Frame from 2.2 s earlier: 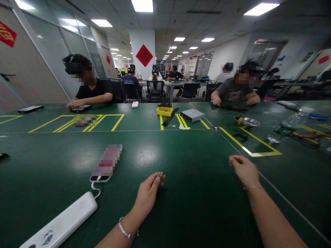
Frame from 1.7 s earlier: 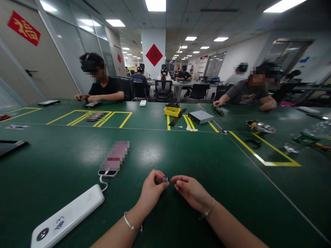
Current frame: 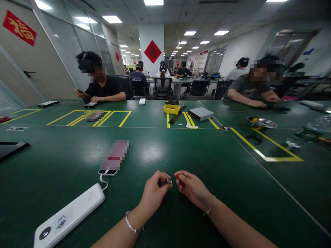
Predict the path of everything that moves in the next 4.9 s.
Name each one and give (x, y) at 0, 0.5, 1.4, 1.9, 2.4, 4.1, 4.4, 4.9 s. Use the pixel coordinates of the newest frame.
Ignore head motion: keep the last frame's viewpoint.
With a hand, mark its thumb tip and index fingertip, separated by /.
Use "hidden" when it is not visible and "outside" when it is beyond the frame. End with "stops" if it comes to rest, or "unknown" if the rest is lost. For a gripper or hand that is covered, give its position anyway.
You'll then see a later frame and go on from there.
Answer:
small red plastic cap: (177, 176) (176, 182) (172, 180) hidden hidden hidden (292, 184) (292, 184)
left hand: (170, 185)/(169, 181) (171, 186)/(173, 185) (170, 186)/(170, 185) (165, 182)/(166, 173) (164, 183)/(168, 176) (172, 191)/(174, 177) (171, 185)/(173, 174) (171, 177)/(174, 175)
right hand: (179, 176)/(176, 176) (176, 177)/(175, 179) (171, 184)/(168, 182) (257, 164)/(255, 165) (283, 175)/(289, 177) unknown

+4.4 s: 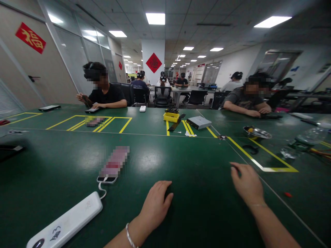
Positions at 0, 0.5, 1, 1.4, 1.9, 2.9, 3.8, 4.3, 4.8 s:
small silver and black metal connector: hidden (173, 189) (167, 184) (166, 183) (164, 181) (166, 184) (169, 185) stops
small red plastic cap: (288, 195) (288, 195) (247, 189) (215, 185) (176, 179) (176, 184) (173, 185) stops
left hand: (171, 194)/(173, 183) (171, 186)/(174, 184) (166, 183)/(166, 186) (166, 183)/(166, 184) (163, 183)/(167, 178) (166, 188)/(166, 183) (167, 189)/(168, 185) (170, 190)/(171, 187) (171, 189)/(171, 187)
right hand: (234, 171)/(231, 166) (186, 186)/(182, 174) (267, 185)/(263, 181) (270, 187)/(267, 181) (177, 182)/(176, 177) (177, 179)/(174, 184) (174, 189)/(173, 183) (172, 186)/(171, 182) (175, 187)/(170, 183)

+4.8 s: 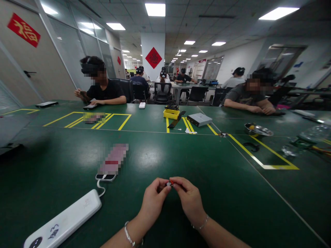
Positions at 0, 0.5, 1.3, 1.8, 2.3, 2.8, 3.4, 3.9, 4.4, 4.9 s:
small silver and black metal connector: (169, 184) (169, 185) (168, 186) (216, 190) (256, 193) (292, 195) hidden hidden hidden hidden
small red plastic cap: (171, 183) (172, 182) (171, 184) (205, 186) (242, 189) (286, 192) (286, 192) (286, 192) (286, 192) hidden
left hand: (170, 186)/(171, 184) (170, 188)/(171, 185) (172, 190)/(169, 183) (165, 192)/(166, 176) (166, 194)/(168, 178) (168, 197)/(172, 181) (168, 197)/(171, 180) (168, 196)/(172, 181) (174, 186)/(175, 181) (164, 178)/(166, 182)
right hand: (174, 184)/(170, 180) (174, 184)/(169, 180) (171, 188)/(170, 181) (267, 179)/(265, 175) (253, 170)/(249, 164) (195, 174)/(190, 169) (274, 190)/(282, 192) (273, 182)/(275, 179) (172, 191)/(166, 183) unknown

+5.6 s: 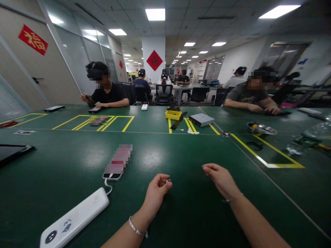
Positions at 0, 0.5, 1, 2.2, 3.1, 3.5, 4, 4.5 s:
small silver and black metal connector: (169, 180) (169, 181) (171, 183) (175, 186) (175, 189) (171, 185) hidden hidden
small red plastic cap: hidden (179, 180) (177, 182) (178, 184) (180, 189) (178, 184) (252, 185) (285, 186)
left hand: (172, 183)/(170, 178) (167, 177)/(171, 184) (172, 187)/(173, 182) (176, 188)/(178, 183) (178, 193)/(180, 188) (174, 190)/(177, 185) (169, 183)/(170, 172) (166, 184)/(169, 177)
right hand: (205, 169)/(204, 167) (179, 177)/(176, 181) (178, 178)/(175, 180) (179, 179)/(176, 190) (176, 190)/(175, 196) (180, 188)/(170, 184) (219, 163)/(217, 163) (275, 182)/(285, 191)

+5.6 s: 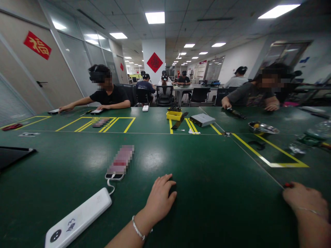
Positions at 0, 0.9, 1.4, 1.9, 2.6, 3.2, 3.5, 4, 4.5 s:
small silver and black metal connector: hidden hidden (169, 181) (171, 182) (173, 182) (175, 183) (175, 184) (174, 186) hidden
small red plastic cap: (288, 185) (279, 179) hidden hidden (178, 181) stops
left hand: (174, 193)/(177, 184) (182, 197)/(179, 179) (171, 182)/(172, 176) (172, 184)/(173, 181) (172, 182)/(176, 179) (174, 184)/(176, 183) (176, 187)/(177, 182) (176, 188)/(175, 182) (177, 188)/(180, 178)
right hand: (287, 188)/(288, 184) (194, 178)/(192, 175) (255, 169)/(260, 162) (272, 180)/(267, 178) (179, 183)/(177, 181) (181, 184)/(179, 181) (179, 183)/(176, 179) (181, 188)/(174, 180) (183, 185)/(181, 178)

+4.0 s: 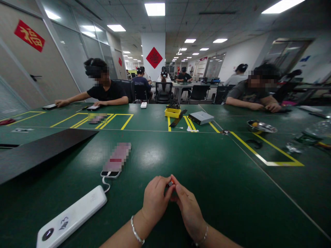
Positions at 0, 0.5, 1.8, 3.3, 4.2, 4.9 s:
small red plastic cap: (173, 183) (176, 182) hidden hidden (283, 187) (283, 187)
left hand: (172, 186)/(172, 180) (174, 186)/(177, 176) (163, 179)/(161, 165) (172, 194)/(175, 179) (175, 192)/(178, 182) (168, 185)/(172, 177)
right hand: (177, 186)/(171, 178) (180, 184)/(178, 176) (283, 187)/(284, 183) (278, 183)/(285, 186) (240, 169)/(240, 172) (222, 165)/(221, 158)

